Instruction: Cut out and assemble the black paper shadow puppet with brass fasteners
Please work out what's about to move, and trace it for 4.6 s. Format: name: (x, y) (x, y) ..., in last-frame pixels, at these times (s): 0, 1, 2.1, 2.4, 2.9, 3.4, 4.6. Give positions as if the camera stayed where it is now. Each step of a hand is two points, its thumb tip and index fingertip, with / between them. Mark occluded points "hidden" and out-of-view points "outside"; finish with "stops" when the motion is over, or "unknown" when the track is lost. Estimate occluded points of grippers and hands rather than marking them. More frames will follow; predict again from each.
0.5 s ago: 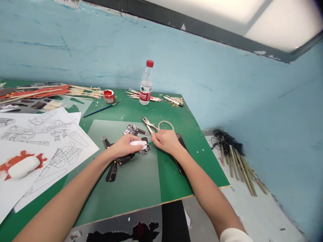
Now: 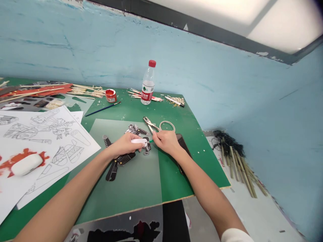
black puppet leg piece with white back: (139, 142) (140, 134) (146, 138) (146, 140) (147, 141) (147, 141) (144, 147)
green craft knife: (151, 141) (147, 134) (149, 134) (150, 135) (151, 136) (161, 124) (155, 134)
left hand: (146, 145)/(140, 150) (143, 128)/(144, 134) (146, 133)/(146, 129) (146, 134)/(146, 132) (146, 135)/(146, 134) (146, 135)/(146, 134) (149, 137)/(147, 138)
right hand: (153, 132)/(159, 143) (149, 134)/(152, 142) (150, 134)/(157, 144) (152, 136)/(159, 144) (153, 136)/(161, 144) (164, 122)/(163, 131) (149, 136)/(149, 137)

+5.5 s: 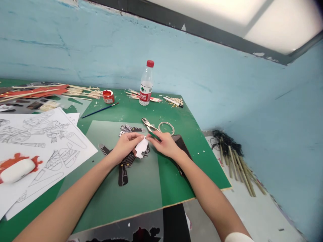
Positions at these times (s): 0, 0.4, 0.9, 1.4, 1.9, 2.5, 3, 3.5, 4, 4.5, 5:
black puppet leg piece with white back: (141, 147) (145, 149) (147, 149) (142, 148) (139, 138) (140, 142) (140, 143) (140, 141) (142, 136) (134, 141) (131, 146)
green craft knife: (155, 134) (154, 134) (154, 134) (155, 131) (164, 133) (152, 139) (152, 141) (162, 125) (162, 132) (155, 162) (172, 166)
left hand: (147, 136)/(146, 139) (150, 141)/(148, 144) (151, 143)/(149, 140) (149, 141)/(146, 145) (146, 138)/(143, 143) (146, 142)/(143, 146) (146, 146)/(139, 152) (146, 139)/(138, 146) (143, 132)/(140, 139) (145, 136)/(143, 143) (145, 135)/(144, 140)
right hand: (148, 139)/(147, 138) (147, 136)/(147, 140) (146, 137)/(147, 140) (149, 133)/(149, 135) (157, 131)/(158, 137) (154, 140)/(150, 137) (154, 142)/(151, 139) (160, 125)/(158, 130) (156, 136)/(157, 139) (156, 162)/(146, 158) (168, 164)/(173, 168)

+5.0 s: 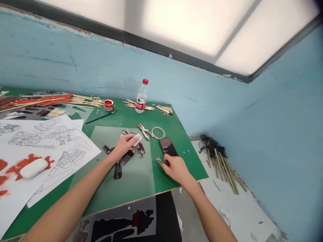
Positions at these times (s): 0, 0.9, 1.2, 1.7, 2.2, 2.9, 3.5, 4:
black puppet leg piece with white back: (137, 140) (138, 143) (122, 172) stops
green craft knife: (164, 162) (154, 159) (133, 174) (135, 159) (129, 174) (138, 161) (139, 159) (138, 159)
left hand: (142, 137)/(141, 141) (135, 146)/(139, 140) (106, 133)/(111, 130) (112, 174)/(119, 161) (109, 176)/(119, 166) (109, 177)/(121, 168) (119, 186)/(125, 172) (116, 185)/(123, 171)
right hand: (160, 161)/(164, 164) (143, 159)/(147, 164) (127, 173)/(130, 181) (132, 158)/(133, 170) (123, 172)/(127, 183) (140, 164)/(140, 161) (143, 164)/(139, 160) (138, 168)/(132, 161)

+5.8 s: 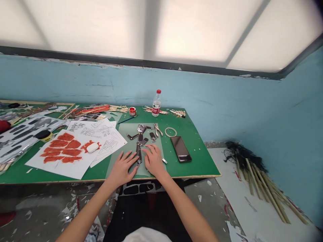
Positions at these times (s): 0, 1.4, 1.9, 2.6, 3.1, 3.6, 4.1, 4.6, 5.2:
black puppet leg piece with white back: (139, 158) (139, 158) (139, 158) (139, 158) (139, 158) (139, 158) (139, 158) (141, 150) (140, 156)
small brass fastener: hidden hidden hidden hidden (137, 139) (136, 146) (139, 144) (144, 142) hidden
left hand: (136, 166)/(139, 157) (125, 157)/(128, 155) unknown
right hand: (147, 154)/(142, 150) (182, 115)/(182, 114) (177, 118)/(177, 115) (175, 116)/(175, 116) (140, 137)/(137, 138) (138, 147)/(135, 147) (140, 145)/(137, 144) (145, 142)/(143, 140) (141, 142)/(140, 141)

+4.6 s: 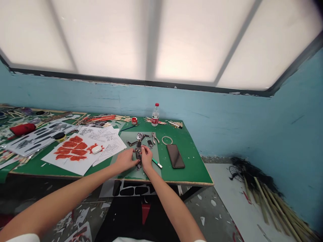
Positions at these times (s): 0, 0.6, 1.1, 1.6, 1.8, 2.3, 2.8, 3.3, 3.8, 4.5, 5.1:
black puppet leg piece with white back: (138, 154) (137, 159) (137, 160) (137, 160) (136, 161) (137, 162) (137, 162) (137, 163) (137, 162) (136, 163) (133, 162)
small brass fastener: (142, 147) hidden hidden (140, 151) (139, 152) (137, 155) stops
left hand: (139, 160)/(136, 153) (134, 155)/(133, 153) (135, 154)/(134, 155) (136, 158)/(134, 156) stops
right hand: (143, 147)/(141, 146) (138, 146)/(138, 146) (138, 147)/(138, 146) (140, 151)/(139, 151) (139, 153)/(138, 152) (135, 155)/(138, 153) (134, 157)/(137, 155) (133, 158)/(137, 156) (135, 155)/(138, 154) stops

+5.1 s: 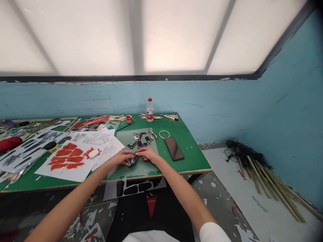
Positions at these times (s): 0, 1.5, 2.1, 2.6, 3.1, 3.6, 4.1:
black jointed paper shadow puppet: (139, 143) (138, 144) (137, 142) (138, 133) (138, 134) (137, 134) (133, 133)
black puppet leg piece with white back: (133, 161) (132, 161) (129, 155) (134, 132) (135, 133) stops
left hand: (135, 157)/(136, 154) (136, 154)/(137, 154) (131, 150)/(133, 152) (137, 136)/(137, 136) (138, 137)/(138, 138) (137, 137)/(137, 138) (135, 137)/(136, 139)
right hand: (134, 154)/(137, 153) (135, 152)/(136, 151) (137, 152)/(133, 152) (137, 134)/(136, 136) (138, 135)/(138, 136) (139, 135)/(139, 135) (137, 137)/(136, 137)

